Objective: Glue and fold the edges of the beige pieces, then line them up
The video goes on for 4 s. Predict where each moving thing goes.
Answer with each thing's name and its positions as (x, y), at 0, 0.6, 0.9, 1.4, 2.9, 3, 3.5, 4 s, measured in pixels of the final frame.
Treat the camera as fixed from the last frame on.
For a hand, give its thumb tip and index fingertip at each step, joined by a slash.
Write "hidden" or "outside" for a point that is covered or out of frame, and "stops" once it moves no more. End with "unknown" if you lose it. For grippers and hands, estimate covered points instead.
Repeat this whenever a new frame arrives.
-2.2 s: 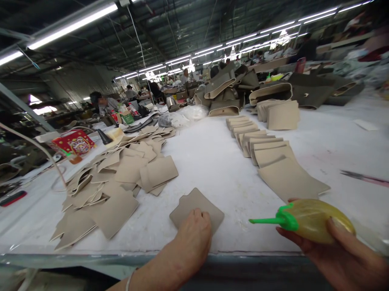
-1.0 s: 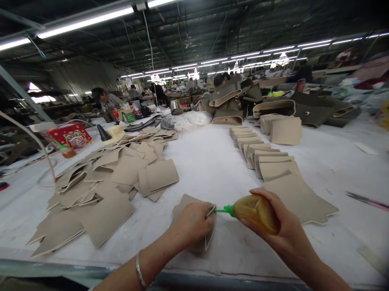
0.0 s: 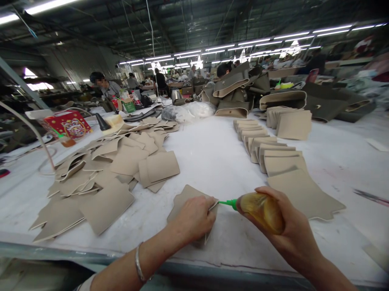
glue bottle with green nozzle: (260, 211) (261, 210) (263, 214) (263, 214) (259, 229) (264, 216) (262, 209) (260, 223)
left hand: (209, 212)/(214, 215) (210, 213)/(216, 212) (210, 213)/(217, 209) (209, 210)/(217, 205) (210, 212)/(216, 202) stops
right hand: (250, 213)/(258, 193) (252, 209)/(259, 192) (254, 213)/(260, 196) (256, 218)/(260, 200) (254, 227)/(256, 208) (256, 220)/(261, 202) (256, 212)/(263, 195) (255, 221)/(257, 203)

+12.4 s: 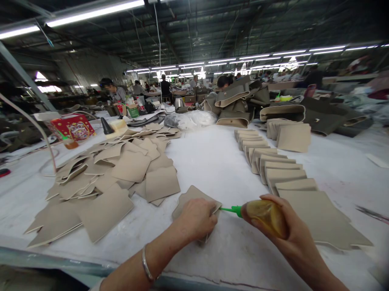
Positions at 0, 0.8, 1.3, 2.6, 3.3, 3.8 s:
glue bottle with green nozzle: (263, 217) (261, 228) (261, 236) (263, 230) (265, 221) (264, 219)
left hand: (211, 216)/(214, 215) (211, 214)/(217, 208) (213, 214)/(216, 203) stops
right hand: (254, 216)/(261, 199) (256, 224)/(260, 208) (257, 234)/(259, 215) (257, 233)/(261, 213) (258, 227)/(264, 207) (258, 221)/(262, 203)

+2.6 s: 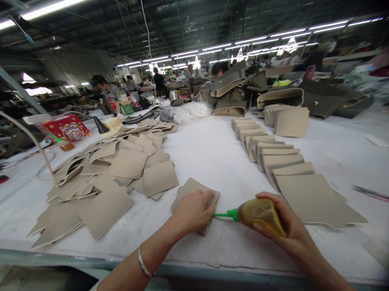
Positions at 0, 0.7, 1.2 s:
glue bottle with green nozzle: (260, 216) (262, 207) (261, 206)
right hand: (255, 219)/(258, 200) (256, 213)/(261, 194) (255, 208)/(260, 190)

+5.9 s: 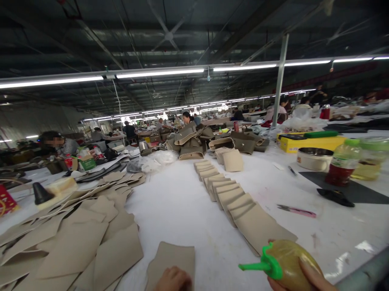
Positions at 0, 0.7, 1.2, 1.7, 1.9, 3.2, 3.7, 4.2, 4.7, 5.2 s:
glue bottle with green nozzle: hidden hidden (256, 251) (219, 249) (218, 252) (224, 241) (227, 258) (227, 264) (228, 268) (227, 277)

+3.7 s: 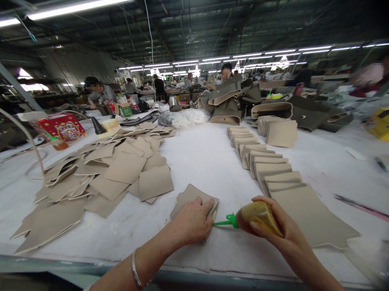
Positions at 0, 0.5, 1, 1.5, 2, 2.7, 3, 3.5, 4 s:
glue bottle with green nozzle: (259, 219) (260, 224) (261, 227) (258, 233) (262, 220) (259, 224) (259, 228) (263, 218) (261, 208)
right hand: (255, 216)/(258, 199) (255, 226)/(257, 208) (255, 231)/(256, 211) (254, 233)/(254, 211) (256, 223)/(262, 205) (254, 231)/(256, 211) (254, 228)/(256, 209) (259, 223)/(261, 205) (257, 211)/(263, 196)

